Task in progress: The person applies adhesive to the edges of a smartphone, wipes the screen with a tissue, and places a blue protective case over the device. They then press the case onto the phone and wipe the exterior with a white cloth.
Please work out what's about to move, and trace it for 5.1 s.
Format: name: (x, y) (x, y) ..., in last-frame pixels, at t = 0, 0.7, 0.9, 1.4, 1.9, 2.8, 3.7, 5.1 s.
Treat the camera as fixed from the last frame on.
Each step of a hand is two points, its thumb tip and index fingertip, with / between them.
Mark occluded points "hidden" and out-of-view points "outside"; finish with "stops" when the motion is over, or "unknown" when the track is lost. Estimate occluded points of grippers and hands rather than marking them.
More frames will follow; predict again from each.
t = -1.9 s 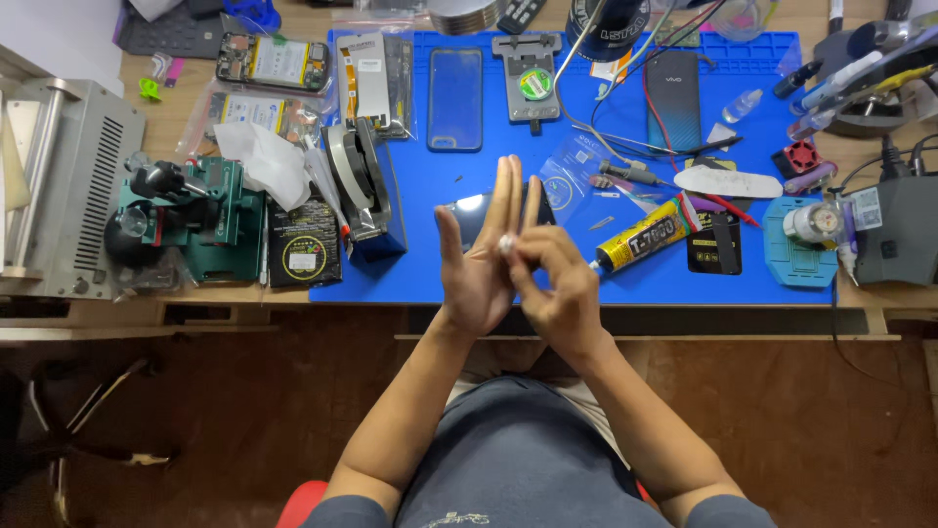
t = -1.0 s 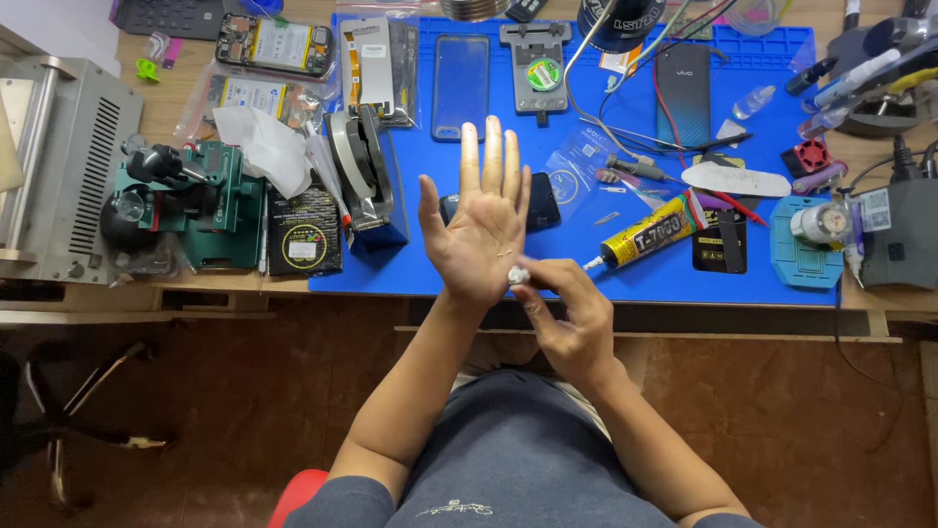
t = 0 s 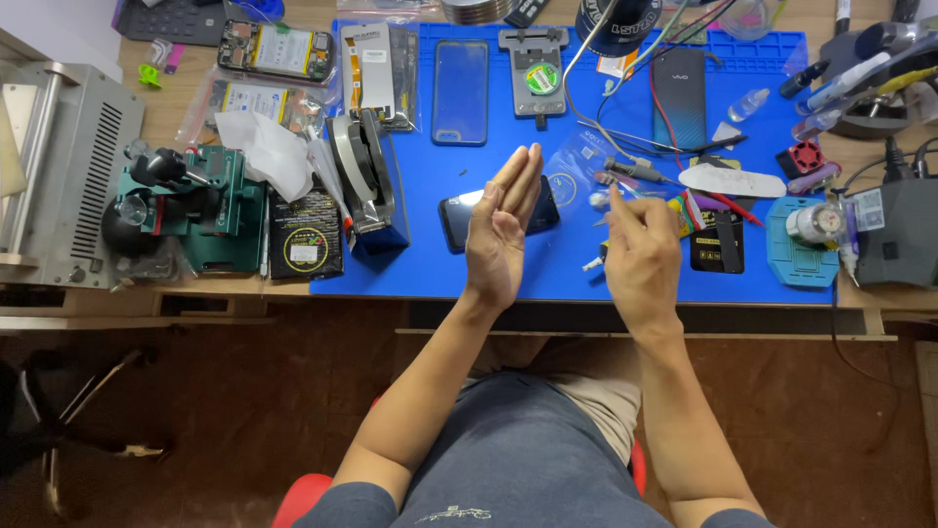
blue translucent phone case: (460, 92) (460, 92) (460, 92) (460, 92) (460, 92) (474, 147) (365, 248) (505, 180)
black smartphone: (484, 214) (484, 214) (484, 214) (484, 214) (484, 214) (484, 214) (473, 144) (449, 74)
small white tissue wad: (598, 199) hidden hidden hidden hidden (611, 188) hidden (610, 224)
left hand: (494, 193)/(526, 154) (526, 178)/(556, 136) (527, 194)/(588, 174) (506, 197)/(494, 208) (480, 149)/(433, 114) (424, 139)/(420, 115) (274, 235)/(274, 209) (513, 193)/(488, 141)
right hand: (615, 221)/(614, 195) (496, 297)/(497, 195) (546, 192)/(562, 129) (605, 185)/(607, 206) (635, 193)/(630, 185) (609, 202)/(618, 193) (507, 150)/(505, 141) (633, 201)/(633, 200)

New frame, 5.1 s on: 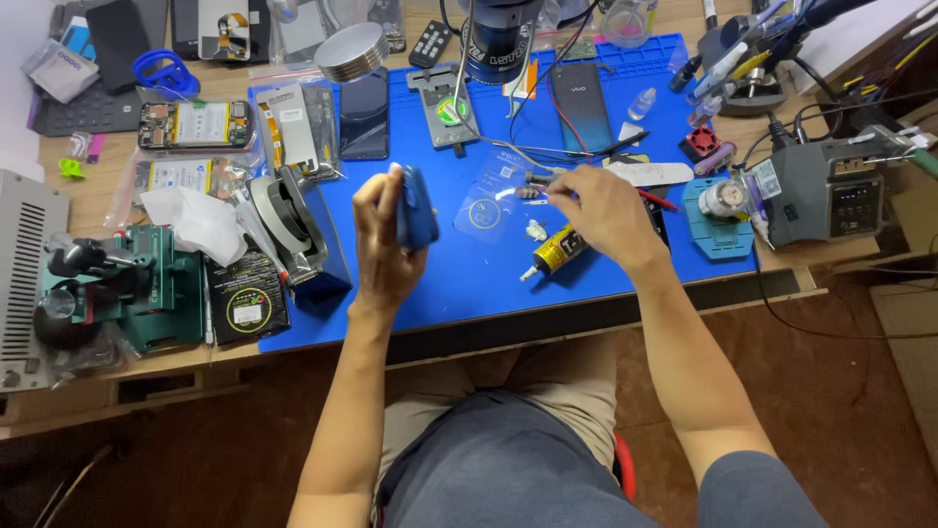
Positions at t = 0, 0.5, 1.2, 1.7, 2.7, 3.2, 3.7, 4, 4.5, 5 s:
blue translucent phone case: (416, 208) (391, 228) (404, 225) (404, 227) (422, 233) (390, 218) (413, 253) (413, 252) (417, 259) (405, 233)
small white tissue wad: (536, 230) (566, 152) hidden hidden (491, 165) (379, 251) (373, 192) (366, 200) (367, 199) (393, 181)
left hand: (432, 218)/(393, 175) (382, 224)/(411, 211) (352, 214)/(433, 208) (352, 212)/(432, 205) (382, 212)/(434, 196) (346, 192)/(407, 182) (361, 207)/(409, 190) (367, 220)/(387, 186) (368, 220)/(389, 187) (366, 206)/(378, 172)
right hand: (552, 205)/(553, 204) (570, 161)/(567, 159) outside outside (510, 183)/(497, 174) (390, 263)/(382, 257) (383, 203)/(384, 203) (376, 213)/(371, 207) (376, 211)/(374, 206) (403, 193)/(400, 191)

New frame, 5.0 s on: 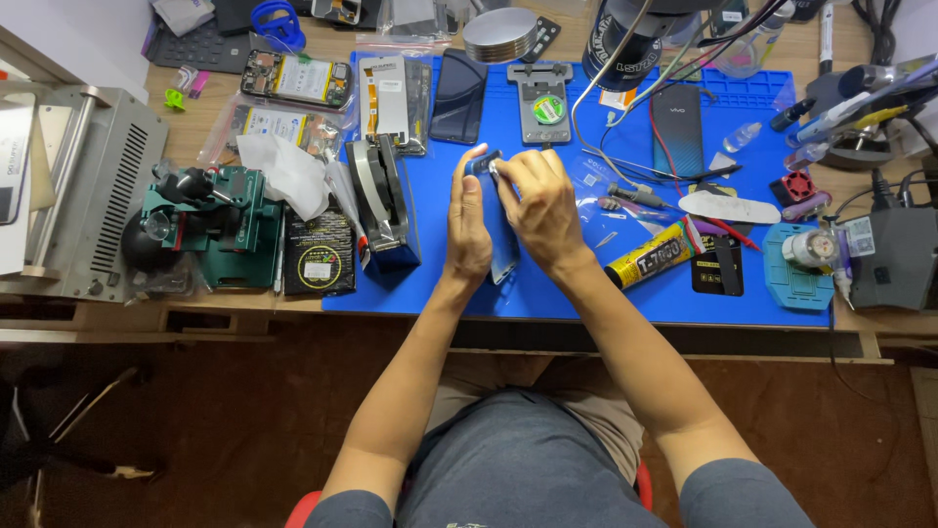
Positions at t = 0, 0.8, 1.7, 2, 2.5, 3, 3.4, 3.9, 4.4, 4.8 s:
blue translucent phone case: (497, 220) (486, 203) (485, 198) (480, 205) (480, 205) (463, 196) (489, 214) (481, 213) (467, 227) (443, 224)
small white tissue wad: (494, 167) (491, 198) (478, 262) (504, 240) (505, 217) (489, 215) (510, 220) (505, 225) (513, 223) (438, 196)
left hand: (467, 186)/(482, 155) (452, 166)/(488, 142) (442, 162)/(487, 133) (436, 173)/(475, 137) (432, 185)/(499, 155) (439, 190)/(450, 149) (509, 221)/(505, 175) (502, 225)/(478, 173) (478, 219)/(449, 196) (470, 218)/(471, 213)
right hand: (499, 181)/(497, 178) (496, 209)/(494, 212) (485, 264)/(485, 268) (511, 251)/(506, 250) (508, 231)/(506, 228) (490, 226)/(494, 223) (508, 231)/(511, 227) (507, 238)/(516, 238) (516, 236)/(522, 225) (444, 206)/(445, 203)

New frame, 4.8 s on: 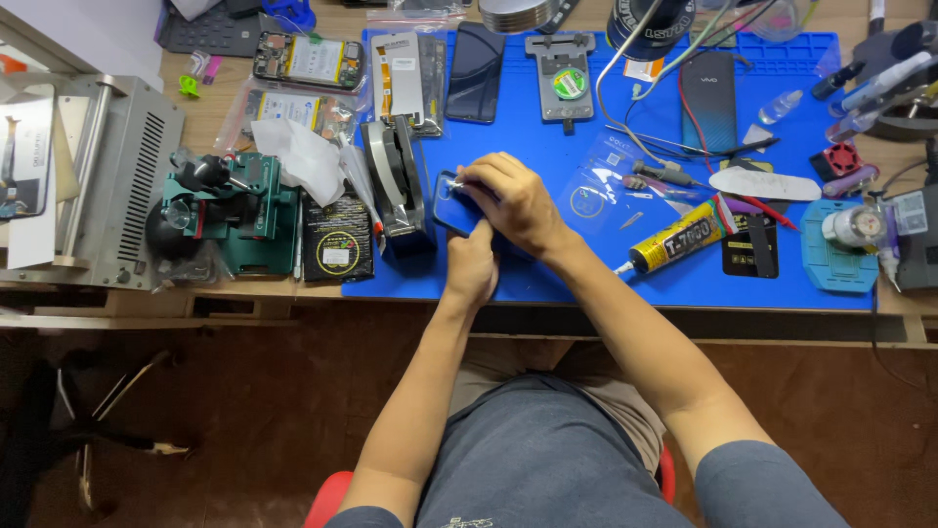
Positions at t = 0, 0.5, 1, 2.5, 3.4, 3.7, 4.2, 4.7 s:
blue translucent phone case: (462, 210) (473, 210) (492, 214) (502, 230) (515, 237) (508, 230) (500, 219) (492, 219)
small white tissue wad: (456, 180) (472, 176) (522, 200) (527, 223) (539, 235) (535, 243) (530, 249) (513, 264)
left hand: (489, 203)/(490, 197) (507, 219)/(459, 170) (509, 219)/(491, 170) (519, 245)/(513, 198) (526, 245)/(531, 204) (524, 240)/(527, 199) (522, 226)/(529, 193) (494, 221)/(516, 192)
right hand: (463, 191)/(463, 188) (481, 190)/(491, 192) (527, 213)/(535, 215) (531, 245)/(535, 234) (538, 242)/(538, 236) (533, 259)/(532, 254) (532, 261)/(526, 253) (515, 271)/(515, 272)

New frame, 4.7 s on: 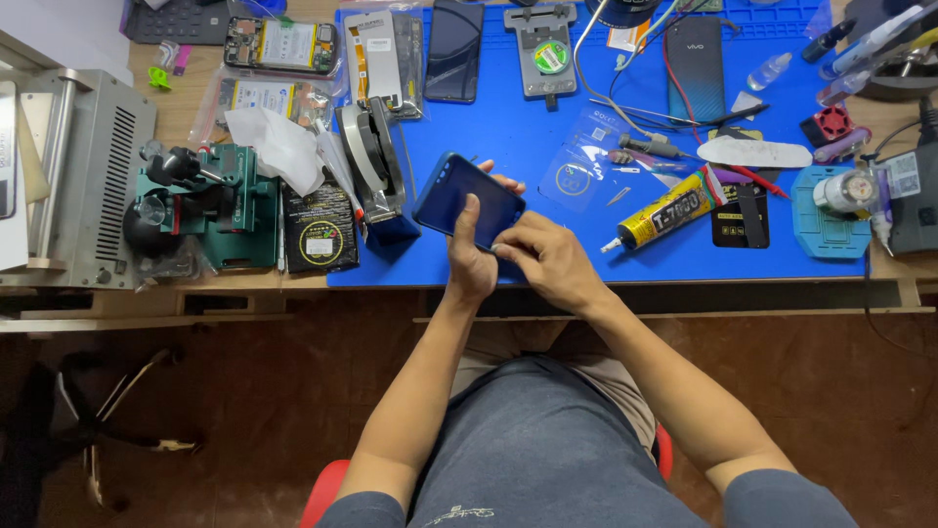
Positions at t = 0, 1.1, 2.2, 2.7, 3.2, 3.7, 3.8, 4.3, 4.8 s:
blue translucent phone case: (469, 202) (467, 191) (491, 190) (508, 205) (521, 196) (521, 185) stops
small white tissue wad: (495, 248) (486, 227) (470, 204) (461, 193) (464, 182) (467, 172) (469, 197) (473, 198) (473, 182)
left hand: (471, 204)/(493, 173) (392, 202)/(491, 147) (452, 174)/(496, 148) (451, 182)/(474, 140) (454, 181)/(481, 152) (460, 182)/(476, 156) (453, 177)/(476, 156) stops
right hand: (497, 255)/(497, 255) (501, 234)/(497, 231) (478, 214)/(474, 212) (462, 194)/(470, 189) (462, 212)/(466, 205) (467, 184)/(466, 177) (471, 201)/(473, 196) (472, 206)/(476, 202) (479, 192)/(484, 191)

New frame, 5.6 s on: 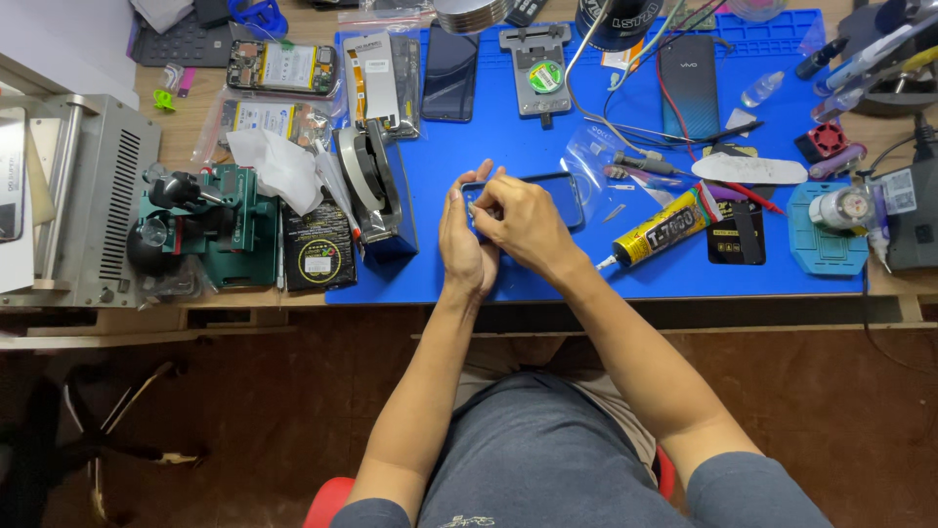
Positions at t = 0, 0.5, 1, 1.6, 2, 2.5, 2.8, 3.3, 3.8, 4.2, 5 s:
blue translucent phone case: (525, 204) (519, 202) (524, 203) (459, 210) (465, 223) (476, 218) (482, 223) (481, 228) (481, 233) (481, 233) (527, 210)
small white tissue wad: (473, 210) (495, 178) (470, 195) (545, 220) (531, 199) (491, 186) (494, 182) (519, 203) (487, 188) (496, 191) hidden
clear printed plastic film: (589, 164) (589, 164) (585, 169) (551, 158) stops
left hand: (454, 199)/(475, 184) (452, 204)/(470, 185) (451, 210)/(469, 191) (429, 213)/(433, 198) (449, 240)/(422, 206) (506, 239)/(439, 178) (514, 244)/(469, 194) (514, 244)/(472, 201) (516, 240)/(471, 203) (514, 234)/(470, 209) (535, 259)/(495, 155)
right hand: (474, 219)/(485, 218) (497, 197)/(505, 199) (473, 206)/(479, 202) (546, 226)/(541, 206) (530, 212)/(528, 200) (494, 195)/(496, 189) (493, 189)/(505, 194) (518, 216)/(536, 215) (493, 195)/(507, 196) (497, 208)/(515, 208) (569, 188)/(551, 184)

